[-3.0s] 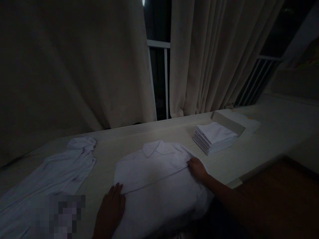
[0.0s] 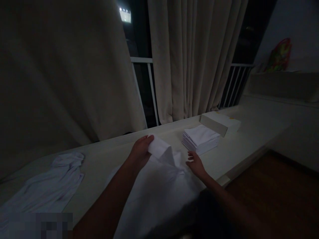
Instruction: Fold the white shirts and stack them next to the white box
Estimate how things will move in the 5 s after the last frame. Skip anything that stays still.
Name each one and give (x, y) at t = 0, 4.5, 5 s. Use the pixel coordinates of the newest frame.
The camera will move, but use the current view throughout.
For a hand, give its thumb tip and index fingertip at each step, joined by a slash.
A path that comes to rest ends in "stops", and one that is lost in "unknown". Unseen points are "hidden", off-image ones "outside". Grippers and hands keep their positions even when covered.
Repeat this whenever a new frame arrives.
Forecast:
white collared shirt: (157, 189) (147, 201) (149, 197)
left hand: (155, 135)/(157, 138) (98, 203)/(99, 203) (106, 197)/(103, 201)
right hand: (186, 161)/(188, 153) (178, 164)/(183, 160) (175, 155)/(175, 155)

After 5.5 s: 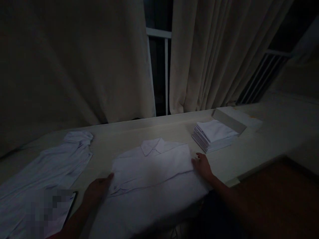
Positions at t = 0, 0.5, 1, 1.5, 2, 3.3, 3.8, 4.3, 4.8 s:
white collared shirt: (156, 187) (154, 183) (156, 171) (159, 166) (158, 185) (154, 188) (155, 187) (157, 183) (155, 184)
right hand: (193, 159)/(195, 154) (194, 163)/(192, 157) (195, 164)/(193, 161) (198, 163)/(196, 160) (183, 172)/(186, 159) (192, 166)/(194, 159) (192, 167)/(192, 162) (174, 152)/(176, 145) (174, 151)/(179, 144)

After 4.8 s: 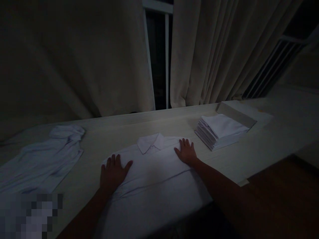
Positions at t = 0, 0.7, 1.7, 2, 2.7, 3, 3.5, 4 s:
white collared shirt: (154, 186) (154, 184) (154, 188) (154, 190) (153, 186) (153, 181) (153, 173) (152, 180)
left hand: (131, 164)/(118, 155) (133, 156)/(128, 148) (126, 189)/(116, 173) (126, 188)/(116, 173) (128, 179)/(118, 165) (130, 168)/(121, 157) (130, 156)/(122, 147) (126, 207)/(113, 191)
right hand: (175, 148)/(180, 140) (174, 149)/(177, 141) (183, 159)/(188, 148) unknown

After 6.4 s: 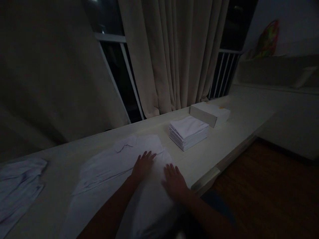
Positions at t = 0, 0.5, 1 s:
white collared shirt: (127, 186) (128, 174) (127, 174)
left hand: (153, 161)/(156, 154) (159, 151)/(160, 145) (160, 153)/(162, 146)
right hand: (163, 181)/(165, 168) (163, 177)/(165, 165) (160, 161)/(163, 152)

